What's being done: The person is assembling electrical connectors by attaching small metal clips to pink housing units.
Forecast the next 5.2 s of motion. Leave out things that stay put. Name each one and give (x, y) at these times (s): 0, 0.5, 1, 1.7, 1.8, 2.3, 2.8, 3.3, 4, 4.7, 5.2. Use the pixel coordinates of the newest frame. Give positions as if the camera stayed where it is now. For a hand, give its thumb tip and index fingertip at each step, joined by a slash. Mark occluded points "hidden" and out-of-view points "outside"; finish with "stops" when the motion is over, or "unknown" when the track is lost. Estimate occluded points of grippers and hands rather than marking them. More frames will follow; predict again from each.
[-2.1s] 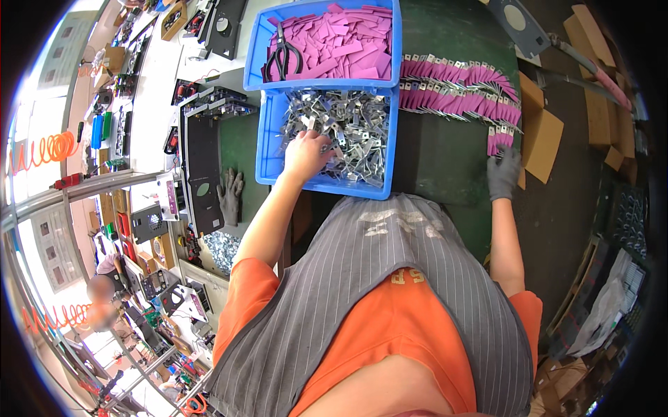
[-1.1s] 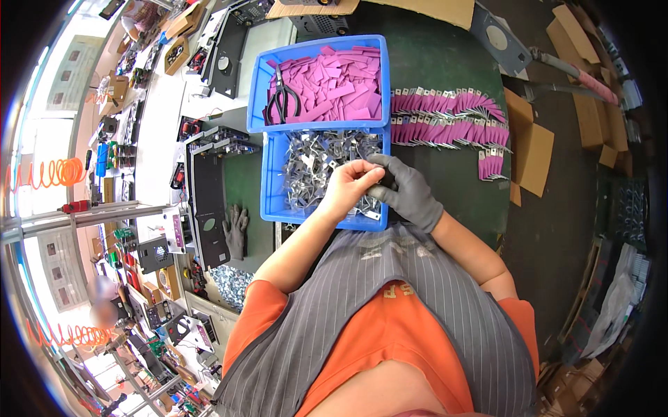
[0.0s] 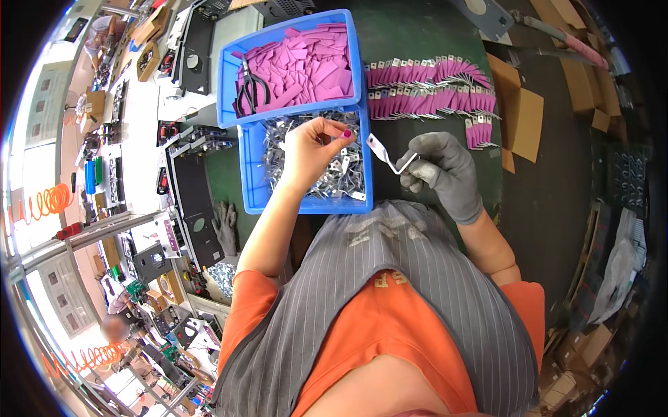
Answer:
bent metal clip: (388, 160) (388, 176) (386, 150) (461, 135) (461, 134) (463, 135) stops
pink sleeve: (345, 133) (362, 162) (385, 148) (461, 137) (461, 136) (464, 137) stops
bent metal clip: hidden hidden hidden hidden hidden hidden (325, 177) (345, 184) (334, 184) stops
left hand: (349, 138)/(343, 137) (364, 165)/(367, 150) (372, 171)/(372, 154) (343, 181)/(342, 167) (337, 184)/(335, 172) (326, 180)/(321, 177) (321, 177)/(316, 178) (312, 142)/(311, 141) (290, 64)/(291, 56) (298, 78)/(293, 78) (307, 80)/(297, 85)
right hand: (419, 165)/(416, 147) (416, 168)/(404, 152) (412, 168)/(409, 156) (466, 151)/(476, 143) (466, 149)/(476, 139) (455, 138)/(466, 126) (380, 169)/(379, 153) (363, 188)/(351, 178) (359, 191)/(346, 181) stops

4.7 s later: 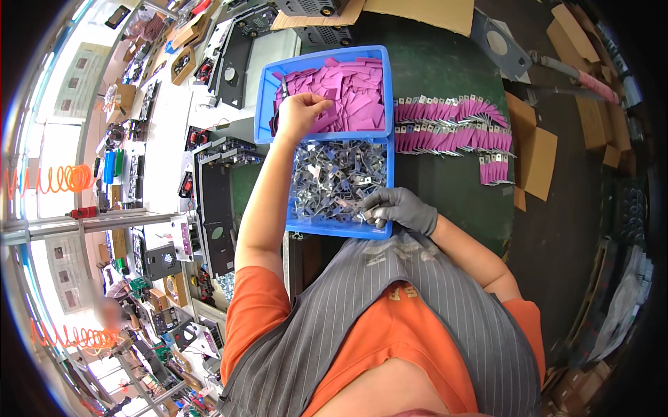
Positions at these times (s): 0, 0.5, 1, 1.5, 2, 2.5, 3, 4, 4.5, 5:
bent metal clip: (355, 207) (359, 209) (368, 196) (396, 203) (402, 212) (398, 209) (484, 177) (471, 170) (474, 188) (475, 168)
pink sleeve: (323, 102) (332, 100) (339, 126) (367, 182) (379, 200) (391, 212) (485, 179) (472, 173) (475, 191) (474, 169)
left hand: (331, 104)/(326, 104) (339, 108)/(329, 111) (343, 132)/(338, 128) (368, 184)/(359, 182) (380, 204)/(382, 190) (393, 217)/(392, 206) (348, 204)/(353, 194) (348, 203)/(349, 199) stops
right hand: (377, 215)/(366, 208) (376, 215)/(366, 206) (394, 205)/(383, 197) (428, 219)/(418, 209) (432, 207)/(415, 197) (410, 198)/(402, 186) (495, 195)/(498, 187) (476, 194)/(474, 183) (491, 204)/(497, 196) (476, 182)/(484, 173)

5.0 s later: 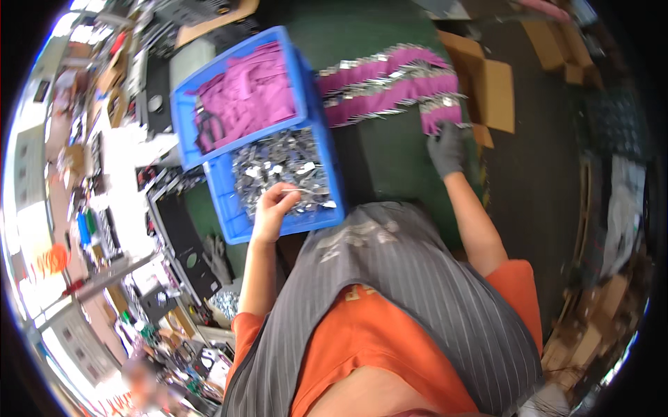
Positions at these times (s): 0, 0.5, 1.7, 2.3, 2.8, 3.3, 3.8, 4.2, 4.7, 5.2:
bent metal clip: (302, 191) (352, 170) (345, 179) (348, 175) (414, 123) stops
pink sleeve: hidden hidden (315, 165) (342, 184) (413, 126) stops
bent metal clip: hidden hidden hidden hidden hidden hidden (286, 170) (321, 168) (316, 177) (304, 176)
left hand: (300, 193)/(300, 191) (308, 144)/(304, 136) (323, 162)/(316, 154) (347, 187)/(345, 177) (324, 186)/(321, 167) (296, 171)/(292, 163) (288, 160)/(289, 158) (267, 120)/(263, 113) (278, 90)/(275, 86) (316, 154)/(307, 154)
right hand: (431, 135)/(438, 123) (387, 178)/(377, 176) (380, 173)/(360, 159) (366, 168)/(350, 154) (433, 144)/(437, 138) (413, 134)/(417, 122) (344, 173)/(336, 158) (349, 179)/(341, 178) (360, 174)/(350, 168) (378, 175)/(362, 171)

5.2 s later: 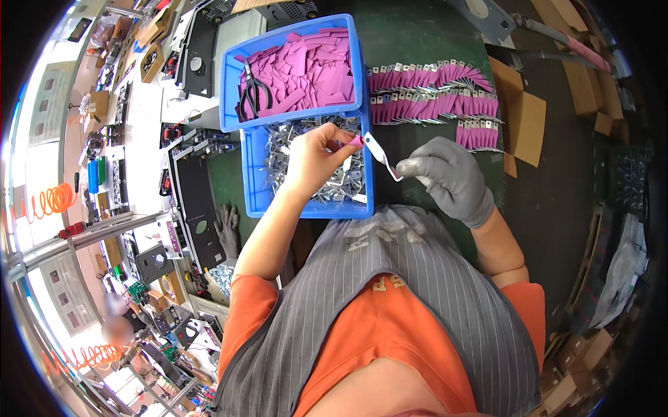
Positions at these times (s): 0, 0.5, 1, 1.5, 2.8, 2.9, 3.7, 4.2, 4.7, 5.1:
bent metal clip: (381, 156) (396, 186) (457, 138) (455, 135) (455, 135) (455, 135) (455, 135) hidden hidden hidden
pink sleeve: (355, 143) (377, 178) (457, 140) (456, 138) (456, 138) (456, 138) (456, 138) hidden hidden hidden
bent metal clip: hidden hidden hidden hidden (397, 161) (394, 167) (405, 177) (437, 141) (451, 137) (448, 136)
pink sleeve: hidden hidden hidden hidden (362, 143) (365, 146) (380, 172) (436, 144) (451, 140) (448, 138)
left hand: (359, 145)/(350, 143) (376, 184)/(381, 169) (323, 166)/(322, 161) (352, 183)/(347, 182) (359, 144)/(354, 140) (362, 148)/(356, 144) (381, 182)/(384, 168) (371, 184)/(372, 162) (311, 165)/(313, 157) (328, 162)/(331, 157)
right hand: (423, 175)/(409, 169) (414, 177)/(403, 169) (462, 156)/(465, 151) (431, 156)/(437, 140) (425, 179)/(416, 165) (423, 186)/(413, 173) (423, 169)/(411, 155) (439, 161)/(442, 155) (445, 145)/(451, 130) (410, 157)/(409, 146)

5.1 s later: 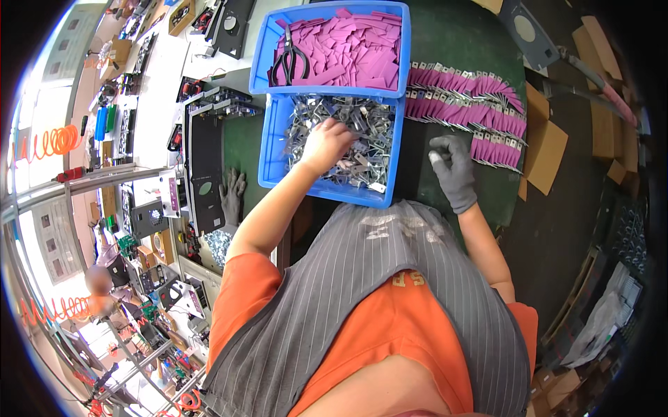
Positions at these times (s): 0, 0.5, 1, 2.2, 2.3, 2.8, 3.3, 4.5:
bent metal clip: hidden (378, 158) (396, 165) (398, 169) (398, 170) (417, 150) (423, 178) (478, 143)
pink sleeve: hidden hidden hidden (316, 48) (311, 44) (377, 114) (393, 163) (477, 146)
left hand: (351, 143)/(354, 139) (367, 127)/(366, 118) (343, 37)/(343, 31) (328, 46)/(326, 41) (322, 42)/(321, 39) (379, 117)/(371, 114) (395, 170)/(404, 157) (338, 59)/(336, 59)
right hand: (435, 155)/(437, 144) (403, 176)/(392, 166) (416, 182)/(410, 170) (419, 179)/(408, 165) (419, 180)/(408, 166) (444, 177)/(435, 166) (444, 177)/(433, 166) (438, 151)/(440, 143)

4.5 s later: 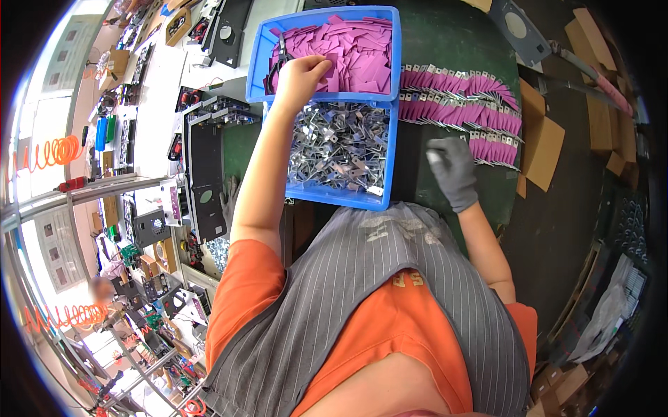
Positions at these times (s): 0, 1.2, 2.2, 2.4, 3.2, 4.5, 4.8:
bent metal clip: hidden (379, 175) (460, 152) (463, 151) (473, 141) stops
pink sleeve: (330, 65) (349, 170) (460, 155) (462, 153) (473, 143) stops
bent metal clip: hidden hidden hidden hidden (397, 137) (409, 150) (399, 157)
pink sleeve: hidden hidden hidden hidden hidden (364, 111) (378, 137)
left hand: (334, 67)/(331, 67) (357, 179)/(355, 166) (366, 188)/(371, 182) (365, 185)/(369, 183) (369, 127)/(371, 122) (370, 113)/(353, 111) (376, 141)/(370, 134)
right hand: (434, 155)/(436, 146) (424, 181)/(409, 171) (465, 172)/(468, 168) (465, 168)/(469, 162) (418, 156)/(406, 153) (438, 177)/(427, 168) (436, 191)/(419, 181)

